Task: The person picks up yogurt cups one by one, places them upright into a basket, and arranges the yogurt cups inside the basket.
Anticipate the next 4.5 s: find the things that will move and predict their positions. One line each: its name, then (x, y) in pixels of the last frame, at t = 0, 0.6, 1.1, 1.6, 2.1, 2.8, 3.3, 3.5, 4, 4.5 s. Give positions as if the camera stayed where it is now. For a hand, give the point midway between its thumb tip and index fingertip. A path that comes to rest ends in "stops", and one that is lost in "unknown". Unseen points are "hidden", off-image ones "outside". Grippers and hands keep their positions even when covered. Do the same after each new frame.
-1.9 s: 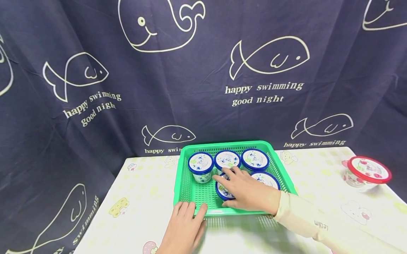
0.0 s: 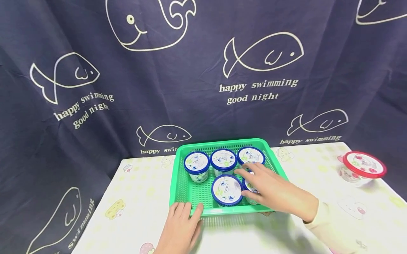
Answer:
right hand: (242, 183) (271, 171) (291, 167) (302, 167) (308, 166) (322, 162) (330, 160) (333, 158) (342, 158) (349, 158)

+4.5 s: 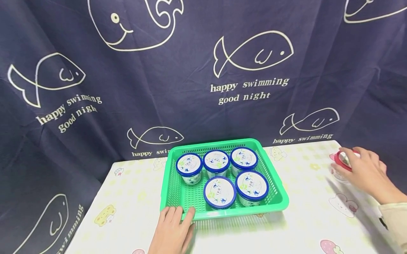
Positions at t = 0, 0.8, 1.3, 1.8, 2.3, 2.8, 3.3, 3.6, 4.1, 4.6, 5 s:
red-lidded yogurt cup: (352, 164) (349, 164) (348, 164) (346, 164) (347, 166) (338, 163) (327, 161) (319, 160) (305, 159) (292, 161) (280, 161)
right hand: (341, 157) (341, 160) (342, 161) (342, 160) (345, 160) (338, 157) (327, 155) (321, 156) (313, 155) (304, 156) (298, 156)

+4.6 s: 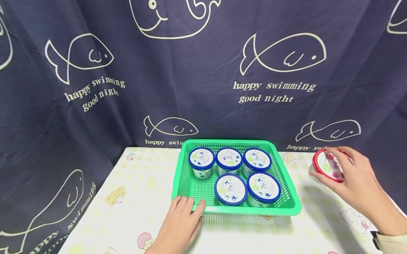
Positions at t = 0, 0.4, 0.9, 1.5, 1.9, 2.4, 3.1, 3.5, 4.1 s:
red-lidded yogurt cup: (329, 167) (320, 164) (307, 162) (286, 167) (278, 168) (264, 168) (249, 168) (240, 169) (226, 171)
right hand: (323, 165) (317, 163) (302, 163) (279, 169) (271, 171) (258, 169) (241, 170) (233, 172) (217, 174)

